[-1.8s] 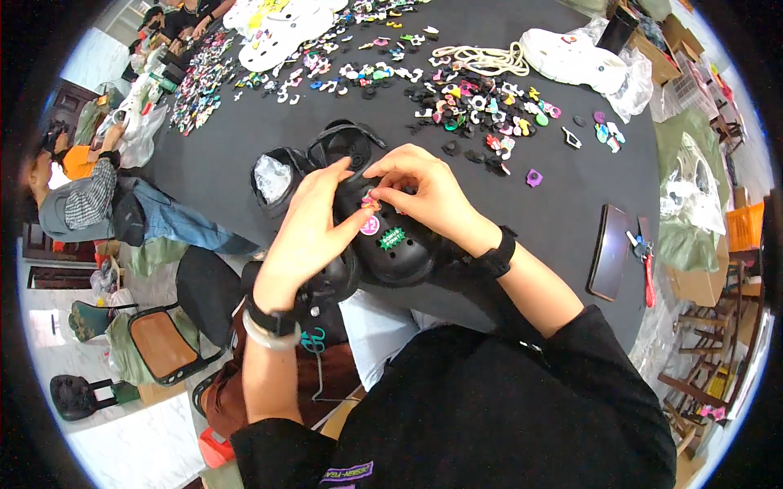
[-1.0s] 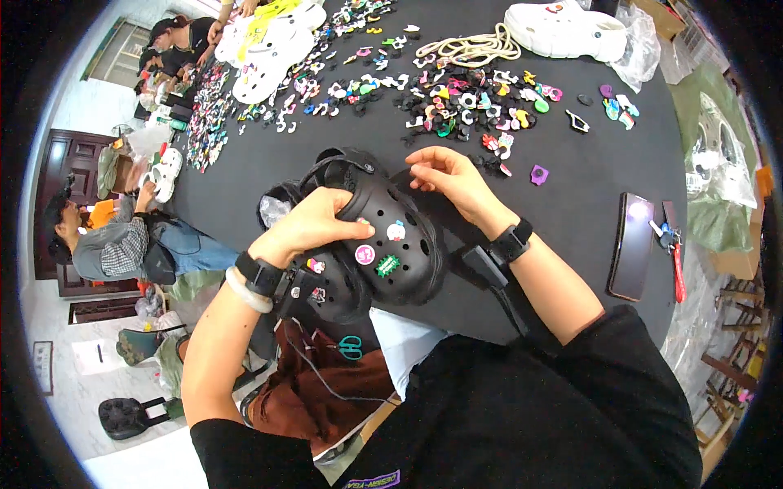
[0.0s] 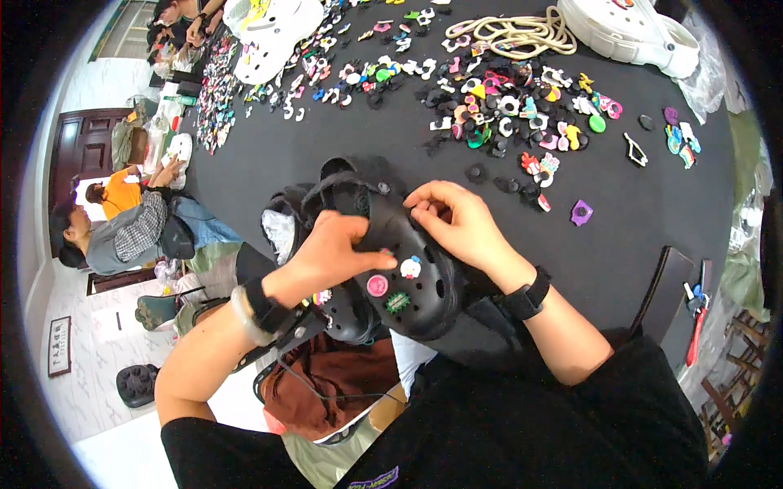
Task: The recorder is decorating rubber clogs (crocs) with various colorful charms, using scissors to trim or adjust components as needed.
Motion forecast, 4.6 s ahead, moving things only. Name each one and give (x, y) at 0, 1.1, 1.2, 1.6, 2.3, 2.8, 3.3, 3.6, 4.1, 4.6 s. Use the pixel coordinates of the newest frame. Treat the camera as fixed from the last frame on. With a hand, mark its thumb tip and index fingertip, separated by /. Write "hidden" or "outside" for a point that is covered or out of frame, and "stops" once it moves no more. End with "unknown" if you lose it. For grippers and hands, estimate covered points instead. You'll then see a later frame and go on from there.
left hand: (379, 263)/(372, 247) (392, 270)/(382, 245) (390, 268)/(383, 245) (382, 261)/(381, 249) (397, 268)/(385, 253) (394, 270)/(385, 260) (397, 267)/(383, 249) (379, 263)/(383, 245) (380, 270)/(382, 250) (383, 264)/(387, 247)
right hand: (419, 215)/(414, 205) (395, 252)/(398, 183) (392, 255)/(399, 183) (391, 253)/(398, 180) (400, 239)/(402, 190) (404, 240)/(403, 196) (407, 252)/(409, 188) (395, 266)/(390, 174) (398, 265)/(393, 180) (395, 239)/(394, 185)

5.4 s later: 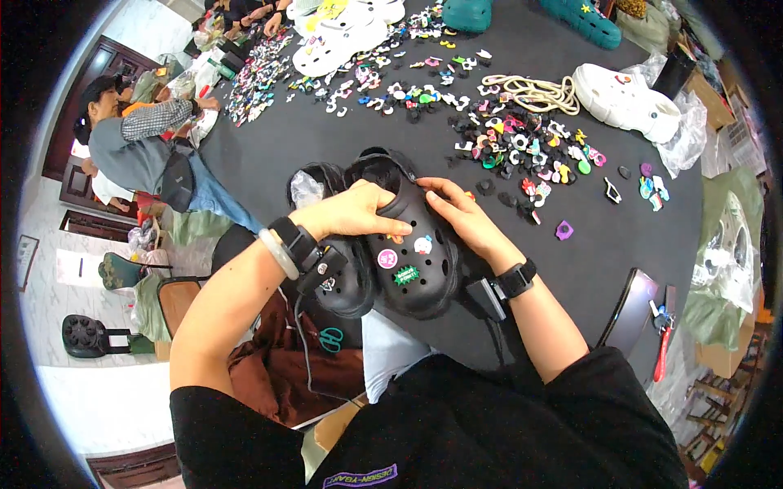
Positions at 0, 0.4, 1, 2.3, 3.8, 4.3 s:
peach-pink charm: hidden hidden hidden hidden (348, 343) (326, 243)
left hand: (405, 234)/(399, 232) (308, 183)/(333, 203) (321, 287)/(309, 263) (354, 287)/(333, 255) (353, 350)/(356, 338) (322, 244)/(319, 234)
right hand: (427, 197)/(419, 182) (429, 197)/(420, 185) (439, 192)/(429, 183) (497, 169)/(500, 149) (362, 352)/(346, 353) (463, 246)/(460, 233)

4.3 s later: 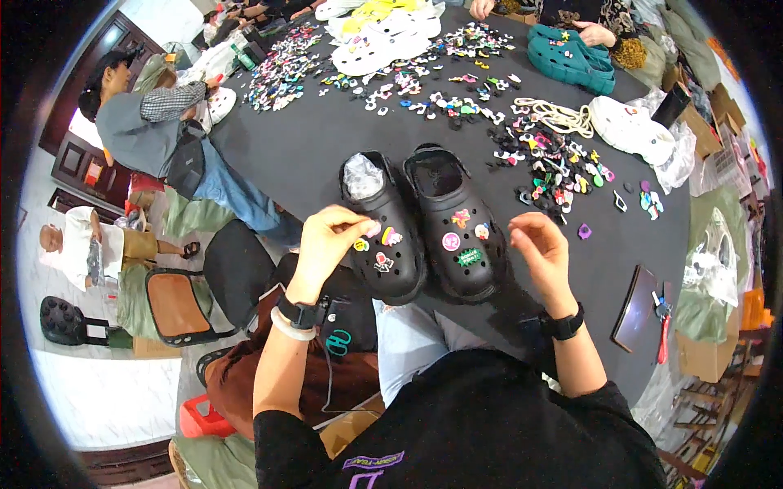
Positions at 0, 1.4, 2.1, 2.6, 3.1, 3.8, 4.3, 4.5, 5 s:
peach-pink charm: (372, 229) (368, 226) (383, 221) (523, 194) (525, 212) stops
round pink charm: hidden hidden (555, 156) (555, 172) (542, 169) (547, 170) (559, 171) (564, 174) (567, 172)
small yellow charm: hidden hidden hidden hidden (520, 136) (499, 115) (318, 183) (343, 223) (373, 225)
left hand: (369, 228)/(366, 218) (365, 228)/(359, 196) (375, 223)/(372, 227) (523, 195)/(507, 189) (517, 137)/(520, 128) (486, 100)/(494, 103) (305, 182)/(317, 169) (335, 224)/(337, 214) (369, 228)/(369, 222)
right hand: (514, 234)/(512, 223) (515, 202)/(516, 182) (559, 159)/(557, 156) (564, 176)/(558, 178) (550, 171)/(543, 177) (556, 172)/(548, 175) (565, 173)/(560, 174) (571, 175)/(565, 176) (574, 176)/(569, 175)

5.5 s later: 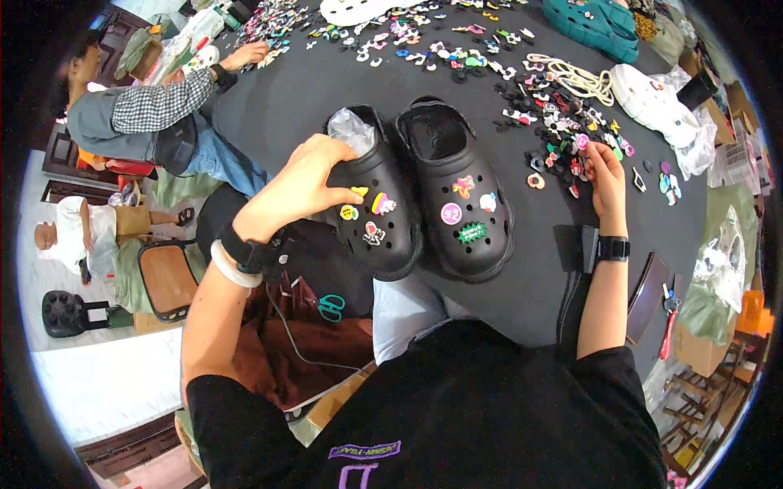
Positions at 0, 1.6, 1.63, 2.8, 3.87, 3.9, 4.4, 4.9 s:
black clog with plastic stuffing: (373, 196) (369, 213) (371, 215) (372, 221) (412, 236) stops
small yellow charm: (360, 191) (356, 215) (357, 216) (360, 218) (419, 248) stops
left hand: (352, 201)/(352, 156) (352, 227)/(366, 211) (351, 228)/(365, 212) (360, 228)/(369, 212) (413, 261)/(403, 242) (414, 262)/(404, 243) (421, 262)/(402, 242) (418, 262)/(411, 244)
right hand: (590, 145)/(584, 143) (583, 143)/(578, 142) (583, 143)/(579, 142) (480, 288)/(498, 212) (431, 254)/(431, 244) (431, 255)/(431, 245) (436, 256)/(442, 248) (433, 258)/(440, 251)

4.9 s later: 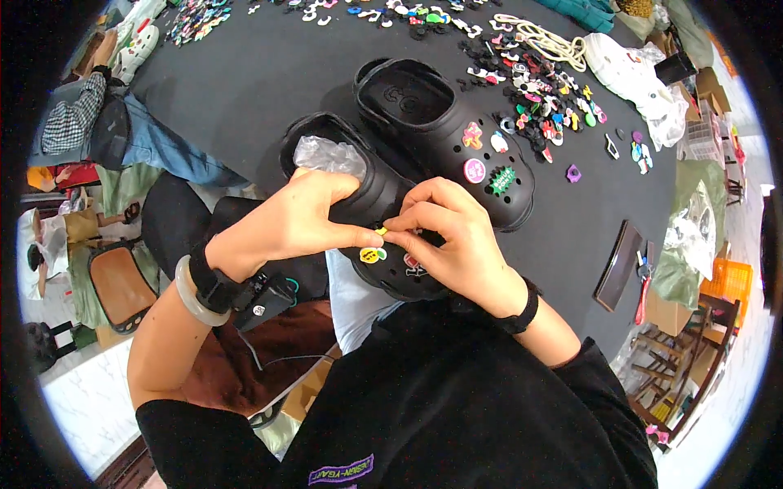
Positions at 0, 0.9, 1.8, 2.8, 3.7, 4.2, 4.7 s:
blue, green and yellow charm: hidden hidden hidden (529, 64) (385, 246) (374, 218) (379, 228)
left hand: (378, 244)/(367, 222) (370, 236)/(359, 222) (358, 229)/(357, 204) (365, 233)/(364, 203) (361, 172)/(357, 185) (368, 239)/(361, 207) (380, 242)/(362, 216)
right hand: (396, 237)/(403, 229) (389, 239)/(397, 222) (539, 118)/(540, 102) (543, 70)/(522, 61) (407, 236)/(390, 203) (394, 211)/(388, 185) (403, 244)/(398, 217)

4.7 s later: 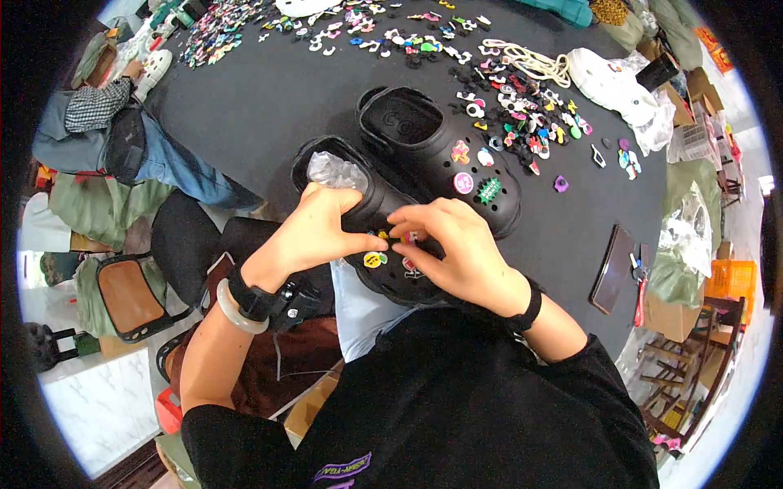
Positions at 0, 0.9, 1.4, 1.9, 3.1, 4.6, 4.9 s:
left hand: (382, 248)/(366, 226) (380, 251)/(345, 231) (383, 249)/(374, 225) (384, 239)/(378, 222) (372, 242)/(385, 223) (363, 254)/(376, 218) (365, 242)/(374, 215)
right hand: (403, 248)/(398, 222) (396, 241)/(398, 204) (410, 241)/(408, 198) (442, 260)/(439, 229) (426, 272)/(422, 250) (429, 249)/(424, 238) (428, 253)/(427, 232)

